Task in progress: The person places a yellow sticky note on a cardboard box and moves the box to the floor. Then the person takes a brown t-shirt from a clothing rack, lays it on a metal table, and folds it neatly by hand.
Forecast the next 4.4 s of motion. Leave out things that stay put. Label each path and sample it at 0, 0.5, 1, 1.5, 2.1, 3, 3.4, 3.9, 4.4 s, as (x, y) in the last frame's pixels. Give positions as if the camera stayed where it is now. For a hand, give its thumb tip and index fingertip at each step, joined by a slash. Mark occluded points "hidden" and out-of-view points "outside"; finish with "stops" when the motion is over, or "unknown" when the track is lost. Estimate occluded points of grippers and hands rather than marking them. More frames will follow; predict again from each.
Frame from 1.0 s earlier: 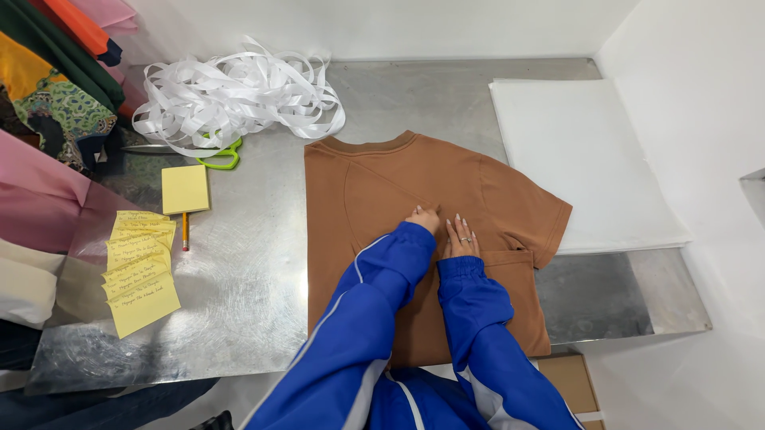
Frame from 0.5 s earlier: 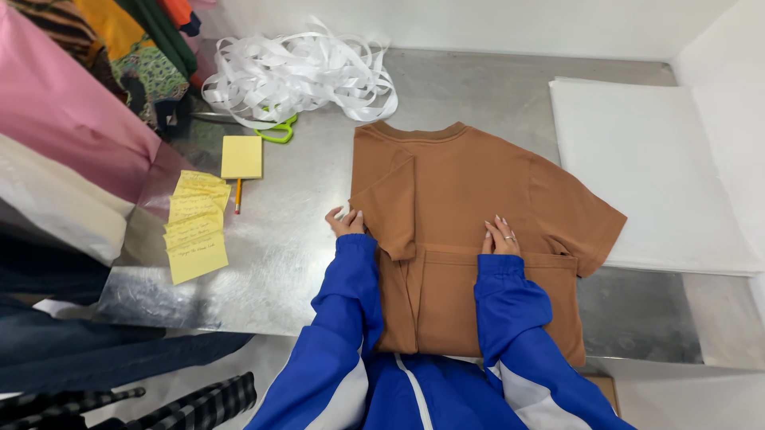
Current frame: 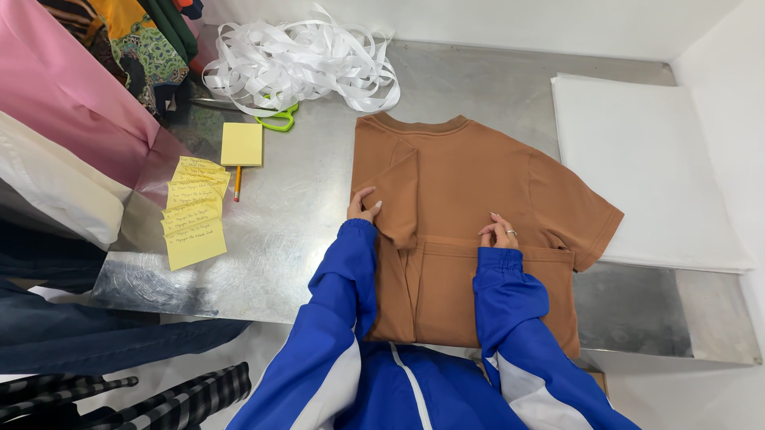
left hand: (380, 199)/(373, 185) (417, 219)/(402, 201) (427, 238)/(412, 218) (403, 225)/(408, 216) (418, 216)/(412, 205) (429, 253)/(397, 199) (413, 236)/(386, 187) (406, 221)/(392, 185) (545, 300)/(529, 301)
right hand: (489, 231)/(486, 235) (488, 233)/(485, 238) (488, 234)/(483, 240) (419, 260)/(422, 245) (417, 251)/(421, 256) (403, 189)/(411, 165) (416, 172)/(423, 152) (520, 255)/(530, 237) (529, 316)/(545, 308)

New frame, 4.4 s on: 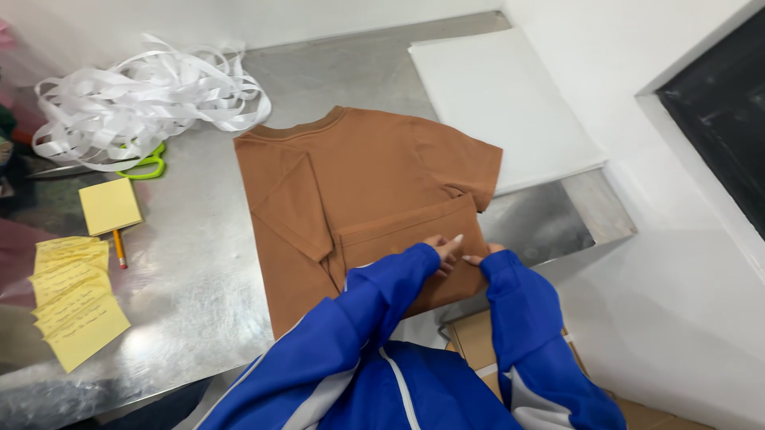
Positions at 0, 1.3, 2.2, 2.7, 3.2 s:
brown t-shirt: (365, 215) (340, 225) (327, 221) stops
left hand: (465, 241)/(455, 247) (375, 246)/(365, 238) (363, 271)/(344, 266) (354, 263)/(345, 258) (375, 258)/(374, 253)
right hand: (462, 260)/(474, 248) (375, 152)/(391, 156) (367, 277)/(363, 249) (378, 254)/(376, 231) (404, 238)/(410, 221)

